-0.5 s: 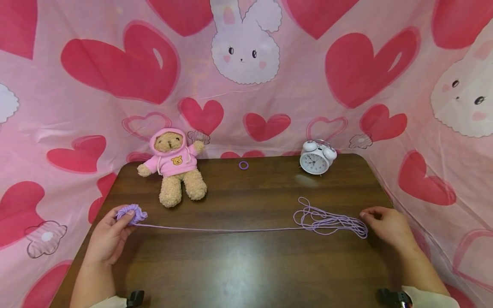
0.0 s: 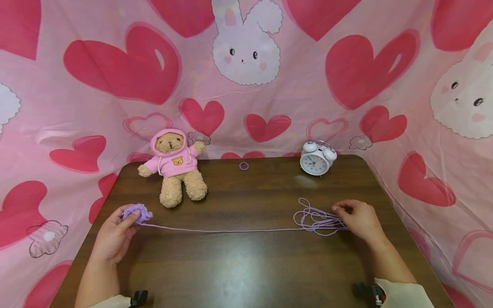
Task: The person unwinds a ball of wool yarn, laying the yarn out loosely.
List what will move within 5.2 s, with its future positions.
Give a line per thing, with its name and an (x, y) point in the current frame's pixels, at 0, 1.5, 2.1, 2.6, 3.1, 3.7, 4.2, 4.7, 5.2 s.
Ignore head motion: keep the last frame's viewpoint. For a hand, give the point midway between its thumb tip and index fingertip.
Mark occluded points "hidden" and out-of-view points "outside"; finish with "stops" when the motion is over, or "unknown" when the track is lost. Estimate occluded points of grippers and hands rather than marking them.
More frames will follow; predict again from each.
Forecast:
purple ball of wool yarn: (137, 214) (158, 213) (186, 210) (203, 207) (214, 206) (205, 206) (199, 207) (191, 205) (182, 207)
left hand: (135, 211) (158, 210) (186, 208) (205, 205) (214, 203) (203, 202) (197, 202) (185, 201) (177, 201)
right hand: (337, 209) (257, 211) (233, 219) (218, 224) (214, 226) (222, 223) (233, 223) (246, 226) (262, 223)

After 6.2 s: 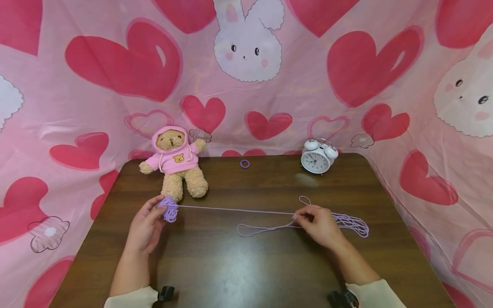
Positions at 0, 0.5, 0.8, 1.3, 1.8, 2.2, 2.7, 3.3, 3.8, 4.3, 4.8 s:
purple ball of wool yarn: (169, 208) (160, 210) (157, 210) (153, 213) (148, 213) (144, 214) (142, 215) (144, 216) (145, 216) (146, 216) (152, 214)
left hand: (162, 202) (161, 203) (157, 204) (153, 207) (149, 208) (144, 209) (140, 209) (141, 211) (142, 211) (143, 211) (149, 209)
right hand: (296, 219) (313, 214) (326, 213) (344, 208) (364, 205) (382, 205) (388, 217) (379, 225) (381, 226) (380, 222) (357, 214)

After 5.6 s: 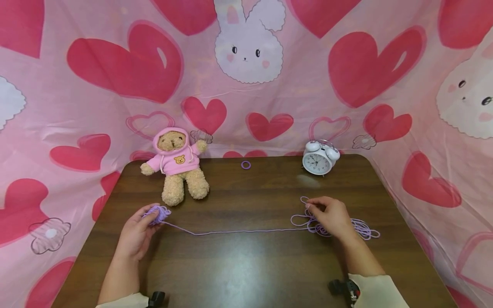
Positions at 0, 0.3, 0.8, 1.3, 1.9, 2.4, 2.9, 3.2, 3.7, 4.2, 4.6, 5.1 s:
purple ball of wool yarn: (158, 215) (161, 213) (175, 212) (190, 208) (206, 203) (212, 202) (209, 202) (205, 204) (198, 207) (192, 209) (188, 211) (181, 212)
left hand: (156, 209) (160, 208) (175, 208) (191, 204) (208, 198) (213, 197) (210, 197) (204, 199) (199, 202) (190, 205) (185, 207) (180, 207)
right hand: (309, 205) (294, 205) (272, 210) (254, 214) (228, 222) (219, 222) (220, 221) (229, 221) (243, 216) (255, 214) (266, 212) (283, 208)

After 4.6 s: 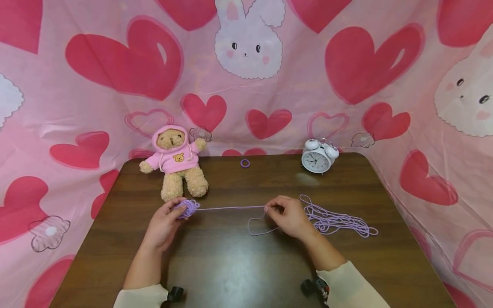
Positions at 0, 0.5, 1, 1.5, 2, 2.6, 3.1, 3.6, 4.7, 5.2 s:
purple ball of wool yarn: (187, 209) (180, 210) (175, 211) (169, 213) (163, 214) (157, 216) (151, 217) (146, 219) stops
left hand: (184, 205) (180, 205) (173, 206) (168, 207) (162, 208) (155, 210) (149, 212) (144, 213) (142, 215) unknown
right hand: (266, 210) (282, 206) (298, 205) (316, 206) (333, 205) (356, 206) (374, 209) (393, 212) (385, 227) (389, 230)

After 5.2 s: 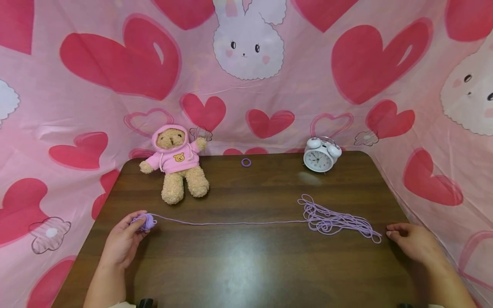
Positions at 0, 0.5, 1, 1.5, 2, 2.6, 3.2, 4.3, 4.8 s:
purple ball of wool yarn: (146, 223) (147, 223) (152, 223) (158, 221) (164, 217) (177, 212) (197, 212) (223, 208) (220, 207)
right hand: (393, 230) (387, 226) (370, 219) (351, 211) (330, 204) (302, 204) (276, 208) (237, 216) (235, 214)

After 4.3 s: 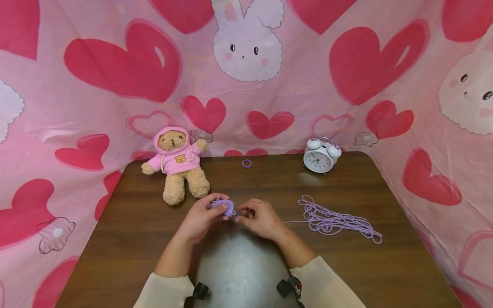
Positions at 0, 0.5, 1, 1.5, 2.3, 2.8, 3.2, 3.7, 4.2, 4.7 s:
purple ball of wool yarn: (223, 208) (221, 208) (214, 209) (206, 213) (195, 215) (192, 217) (189, 217) (187, 216) (183, 216) (179, 215)
left hand: (227, 205) (224, 205) (217, 206) (211, 211) (199, 213) (195, 214) (191, 214) (186, 214) (181, 212) (176, 212)
right hand: (237, 216) (236, 214) (243, 214) (253, 211) (274, 208) (288, 209) (300, 211) (316, 211) (332, 212) (348, 214)

